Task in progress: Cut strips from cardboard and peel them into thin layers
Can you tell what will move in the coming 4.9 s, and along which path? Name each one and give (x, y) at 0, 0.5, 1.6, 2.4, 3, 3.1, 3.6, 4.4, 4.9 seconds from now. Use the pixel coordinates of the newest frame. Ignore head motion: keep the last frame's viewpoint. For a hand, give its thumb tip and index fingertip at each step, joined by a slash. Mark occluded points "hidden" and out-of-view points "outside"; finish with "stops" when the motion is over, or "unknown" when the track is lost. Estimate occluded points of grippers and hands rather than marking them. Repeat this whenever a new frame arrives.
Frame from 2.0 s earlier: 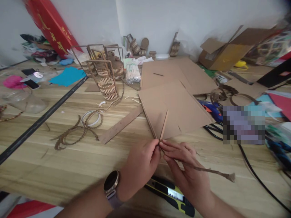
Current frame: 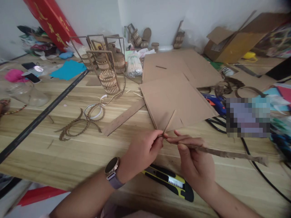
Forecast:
thin brown cardboard strip: (211, 151) (211, 156) (202, 142) (218, 152) (220, 152) (220, 149) (220, 155) (219, 171) (218, 175)
right hand: (179, 143)/(177, 144) (178, 146)/(177, 148) (180, 140)/(177, 142) (175, 141)/(171, 138) (179, 141)/(173, 139) (182, 139)/(172, 136) (177, 142)/(172, 141) (172, 143)/(170, 145) (174, 148)/(171, 148)

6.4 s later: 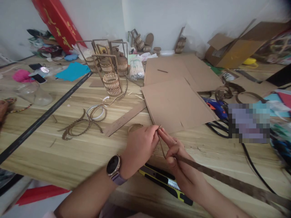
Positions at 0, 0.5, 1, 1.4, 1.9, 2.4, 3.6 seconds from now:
thin brown cardboard strip: (211, 173) (201, 165) (206, 179) (204, 177) (205, 173) (210, 168) (242, 153)
curled corrugated cardboard layer: (134, 126) (134, 125) (133, 126) (133, 125) (130, 124) (129, 123) (147, 123)
left hand: (155, 132)/(158, 131) (155, 132)/(160, 127) (156, 135)/(160, 133) (157, 133)/(162, 130) (155, 133)/(159, 135) (155, 132)/(160, 133) (146, 123)/(148, 124)
right hand: (166, 156)/(166, 160) (158, 165)/(161, 150) (167, 150)/(167, 153) (168, 152)/(168, 153) (168, 151)/(168, 153) (171, 148)/(171, 153) (185, 140)/(183, 146)

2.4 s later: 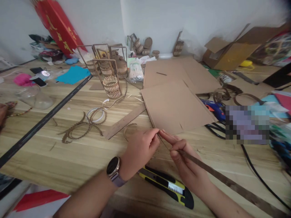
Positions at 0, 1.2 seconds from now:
thin brown cardboard strip: (209, 170) (240, 155)
curled corrugated cardboard layer: (129, 125) (147, 125)
left hand: (154, 135)/(160, 136) (146, 126)/(148, 127)
right hand: (170, 151)/(171, 155) (184, 142)/(182, 149)

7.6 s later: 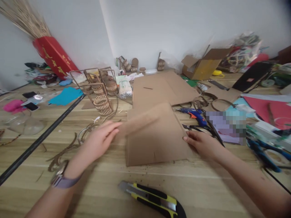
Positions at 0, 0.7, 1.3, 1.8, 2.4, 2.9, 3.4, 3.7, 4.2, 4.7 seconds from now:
wide cardboard straightedge strip: (139, 122) (158, 153) (157, 154) (156, 151) (158, 142) (157, 142) (156, 146) (157, 149) (158, 153) (159, 152)
left hand: (117, 129)/(122, 125) (135, 163)/(142, 153) (129, 167)/(138, 154) (131, 159)/(137, 153) (131, 151)/(136, 145) (131, 151)/(137, 147) (132, 153)/(138, 150) (133, 156)/(139, 155) (131, 158)/(139, 159) (129, 158)/(139, 160)

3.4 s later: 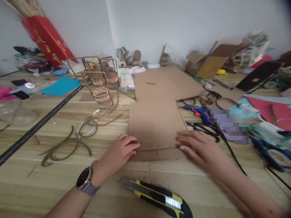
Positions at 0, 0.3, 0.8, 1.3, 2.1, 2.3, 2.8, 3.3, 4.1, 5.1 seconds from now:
wide cardboard straightedge strip: (160, 143) (160, 146) (161, 150) (163, 149) stops
left hand: (134, 149)/(140, 146) (135, 152)/(141, 152) (133, 155)/(141, 156) (131, 154)/(141, 157) (128, 154)/(140, 156) stops
right hand: (180, 148)/(176, 144) (187, 152)/(180, 142) (190, 153)/(182, 144) (195, 152)/(186, 143) (200, 152)/(188, 143) (200, 152)/(189, 143) (199, 152)/(189, 143) (198, 153)/(189, 143) (202, 152)/(190, 144) (201, 153)/(190, 144)

